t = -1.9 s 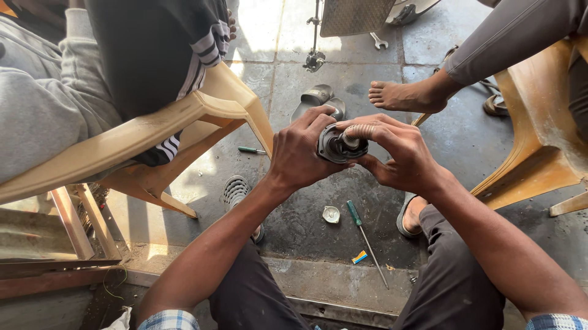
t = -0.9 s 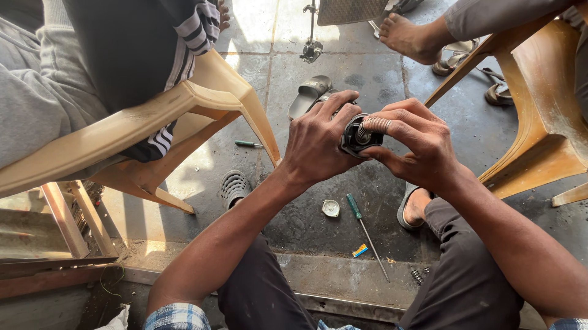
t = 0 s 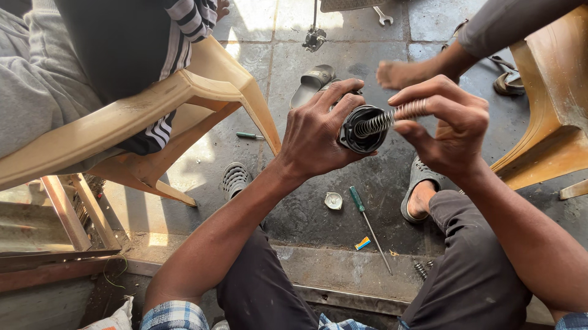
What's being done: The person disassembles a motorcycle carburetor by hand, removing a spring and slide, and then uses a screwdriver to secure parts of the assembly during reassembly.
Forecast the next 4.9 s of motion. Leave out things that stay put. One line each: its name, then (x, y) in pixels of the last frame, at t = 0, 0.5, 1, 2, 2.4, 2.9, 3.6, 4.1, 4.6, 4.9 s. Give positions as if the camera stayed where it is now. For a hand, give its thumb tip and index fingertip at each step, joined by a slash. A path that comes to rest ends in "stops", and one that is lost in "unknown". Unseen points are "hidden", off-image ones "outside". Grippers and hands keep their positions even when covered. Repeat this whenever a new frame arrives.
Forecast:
metal carburetor body: (360, 129) (364, 133) (365, 135) (365, 140) stops
long silver coil spring: (393, 116) (448, 117) (414, 145) (420, 163) (420, 162) (408, 141) (422, 121) (422, 124) (426, 120) (420, 122)
carburetor slide with black diaphragm: (364, 130) (368, 133) (369, 135) (370, 140) stops
left hand: (380, 152)/(363, 104) (382, 155)/(367, 109) (380, 157)/(370, 114) (378, 163)/(371, 117) (380, 164)/(373, 117) (381, 164)/(376, 119) (386, 162)/(375, 109) (384, 160)/(372, 107) (384, 161)/(375, 110) (383, 160)/(380, 114)
right hand: (389, 124)/(398, 112) (484, 82)/(476, 94) (405, 110)/(424, 101) (395, 120)/(402, 138) (398, 119)/(405, 116) (394, 120)/(397, 118) (382, 124)/(390, 116) (388, 123)/(401, 122) (386, 125)/(400, 121) (386, 128)/(386, 123)

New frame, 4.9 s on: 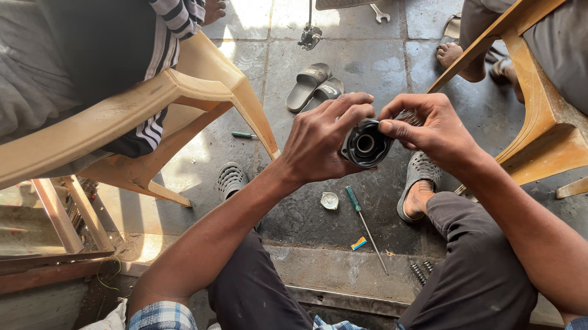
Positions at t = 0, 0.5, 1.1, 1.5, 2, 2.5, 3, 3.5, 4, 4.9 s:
metal carburetor body: (362, 143) (363, 139) (360, 141) (358, 136) (358, 131) (360, 127) stops
long silver coil spring: (415, 124) (427, 151) (420, 137) (420, 135) (414, 139) (404, 133) (404, 132) (404, 132) (404, 130) (408, 125)
carburetor slide with black diaphragm: (366, 143) (367, 143) (365, 145) (361, 139) (362, 132) (365, 129) (368, 129) (369, 129) (377, 127) (366, 127)
left hand: (378, 162)/(374, 115) (381, 169)/(388, 115) (375, 171)/(383, 123) (376, 166)/(378, 119) (378, 155)/(378, 108) (371, 151)/(378, 103) (374, 147)/(379, 102) (372, 148)/(381, 104) (383, 151)/(384, 107) (385, 153)/(368, 86)
right hand: (380, 129)/(381, 124) (397, 120)/(383, 123) (388, 137)/(381, 128) (388, 141)/(377, 124) (371, 159)/(372, 113) (365, 152)/(375, 108) (365, 151)/(378, 107) (362, 149)/(377, 108) (359, 142)/(375, 111) (366, 150)/(377, 85)

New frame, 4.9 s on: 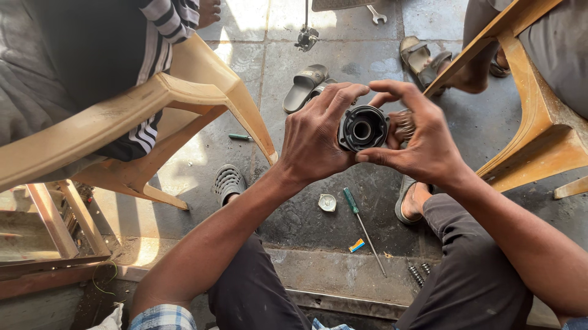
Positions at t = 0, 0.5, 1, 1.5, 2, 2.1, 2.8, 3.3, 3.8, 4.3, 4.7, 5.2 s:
metal carburetor body: (360, 129) (357, 122) (356, 122) (360, 124) (356, 122) (355, 122) (359, 131) (365, 142) (365, 143) (368, 141) (377, 154) (379, 151)
long silver coil spring: (404, 126) (423, 142) (406, 142) (397, 152) (410, 142) (412, 142) (428, 145) (430, 149) (432, 154) (434, 159) (443, 133) (403, 138)
carburetor slide with black diaphragm: (363, 129) (357, 122) (356, 122) (360, 125) (356, 122) (355, 122) (362, 131) (369, 142) (370, 143) (369, 141) (378, 155) (382, 153)
left hand: (382, 155)/(364, 88) (380, 150)/(358, 82) (371, 142)/(357, 84) (370, 140)/(360, 83) (378, 144)/(357, 81) (380, 147)/(357, 80) (381, 154)/(365, 91) (385, 159)/(376, 98) (388, 163)/(373, 112) (387, 170)/(371, 117) (386, 187)/(381, 122) (390, 185)/(384, 119)
right hand: (363, 152)/(374, 87) (382, 133)/(379, 123) (369, 149)/(362, 145) (364, 148)/(354, 146) (381, 147)/(369, 147) (388, 142)/(379, 141) (376, 134)/(379, 119) (372, 139)/(366, 121) (379, 136)/(371, 123) (438, 114)/(415, 110) (509, 82)/(493, 78) (435, 103)/(427, 89)

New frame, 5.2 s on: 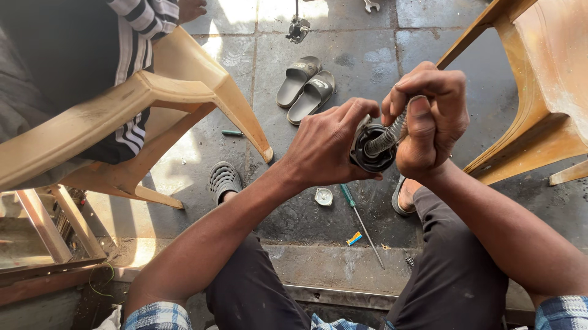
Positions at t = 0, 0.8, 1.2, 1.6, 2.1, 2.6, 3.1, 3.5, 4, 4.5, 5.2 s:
metal carburetor body: (370, 147) (351, 133) (353, 137) (345, 131) (334, 126) (332, 120) (332, 122) (338, 124) (355, 118) stops
long silver coil spring: (392, 133) (378, 118) (370, 131) (372, 113) (356, 111) (343, 101) (364, 119) (359, 119) (392, 118) (384, 122) (382, 117)
carburetor slide with black diaphragm: (373, 148) (354, 135) (356, 139) (348, 132) (335, 125) (332, 119) (333, 122) (341, 125) (362, 117) stops
left hand: (382, 181)/(374, 114) (370, 165)/(351, 97) (371, 167)/(355, 102) (367, 162)/(345, 97) (357, 156)/(337, 87) (358, 152)/(328, 86) (354, 150)/(324, 82) (359, 159)/(333, 80) (353, 152)/(356, 88) (351, 143)/(354, 87) (351, 146)/(354, 93)
right hand: (423, 97)/(415, 83) (378, 130)/(398, 96) (355, 146)/(380, 129) (371, 123)/(386, 105) (362, 135)/(397, 47) (358, 134)/(358, 98) (354, 144)/(335, 114) (362, 139)/(345, 112) (383, 131)/(361, 105) (371, 142)/(357, 102) (367, 144)/(354, 107)

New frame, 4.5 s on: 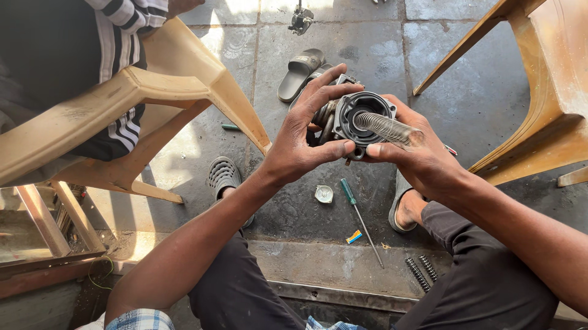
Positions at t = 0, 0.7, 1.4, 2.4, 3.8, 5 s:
metal carburetor body: (355, 119) (354, 121) (354, 122) (355, 124) (346, 131) (338, 129)
long silver coil spring: (388, 128) (385, 122) (388, 127) (386, 147) (372, 145) (373, 138)
carburetor slide with black diaphragm: (364, 119) (364, 122) (361, 124) (361, 126) (353, 132) (343, 130)
left hand: (352, 151)/(356, 89) (351, 154)/(356, 96) (344, 152)/(352, 99) (328, 146)/(352, 105) (333, 116)/(348, 107) (360, 157)/(346, 102)
right hand: (373, 150)/(359, 105) (368, 151)/(357, 110) (377, 146)/(358, 103) (397, 130)/(359, 108) (384, 116)/(350, 113) (351, 148)/(356, 111)

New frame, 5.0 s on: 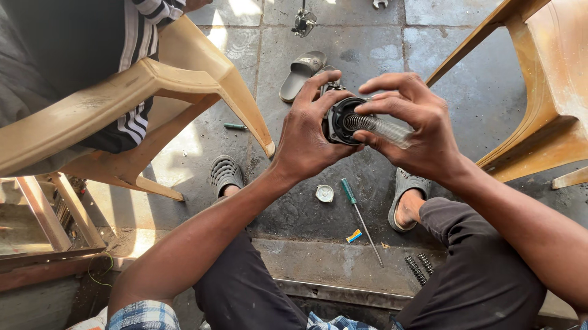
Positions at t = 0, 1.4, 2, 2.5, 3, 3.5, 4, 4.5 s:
metal carburetor body: (344, 120) (352, 127) (349, 129) (344, 122) (333, 114) (331, 114) (333, 131) (336, 132)
long silver coil spring: (379, 127) (379, 165) (419, 155) (486, 105) (400, 102) (368, 120) hidden hidden
carburetor slide with black diaphragm: (349, 121) (361, 129) (378, 122) (420, 97) (396, 117) (361, 151) (348, 164) (340, 182)
left hand: (365, 147)/(352, 95) (365, 153)/(359, 105) (355, 152)/(350, 102) (358, 143)/(353, 104) (345, 125)/(331, 89) (315, 92)/(321, 84) (332, 105)/(327, 109) (335, 108)/(330, 113)
right hand: (357, 138)/(362, 101) (378, 152)/(364, 132) (387, 149)/(390, 135) (435, 89)/(448, 71) (374, 105)/(391, 89) (358, 128)/(362, 118) (342, 165)/(346, 161) (336, 177)/(335, 172)

